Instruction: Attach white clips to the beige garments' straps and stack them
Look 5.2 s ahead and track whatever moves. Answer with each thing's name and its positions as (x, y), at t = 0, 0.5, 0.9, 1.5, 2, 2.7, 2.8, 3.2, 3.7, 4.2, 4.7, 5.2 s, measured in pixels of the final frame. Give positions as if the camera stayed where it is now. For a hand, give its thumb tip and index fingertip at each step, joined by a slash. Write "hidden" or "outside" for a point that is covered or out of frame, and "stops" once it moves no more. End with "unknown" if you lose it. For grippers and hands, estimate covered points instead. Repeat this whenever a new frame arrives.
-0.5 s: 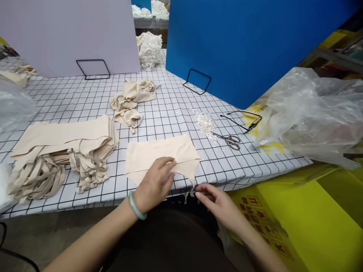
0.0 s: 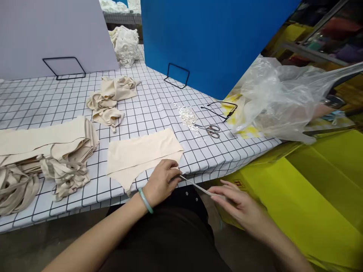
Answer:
left hand: (179, 176)/(184, 174) (222, 171)/(221, 172) (208, 171)/(211, 177) (159, 161)/(163, 159) (156, 154)/(159, 157) (156, 154)/(158, 157) (156, 153)/(158, 158) (157, 141)/(165, 140) (169, 147)/(172, 136) (170, 146)/(172, 135) (166, 146)/(170, 137) (167, 148)/(170, 136)
right hand: (213, 197)/(207, 194) (217, 164)/(210, 161) (201, 160)/(194, 162) (174, 160)/(174, 171) (162, 156)/(161, 161) (159, 155)/(159, 160) (159, 155)/(158, 161) (164, 157)/(166, 158) (163, 164)/(163, 169) (175, 190)/(172, 184) (173, 172)/(172, 171) (163, 157)/(163, 160)

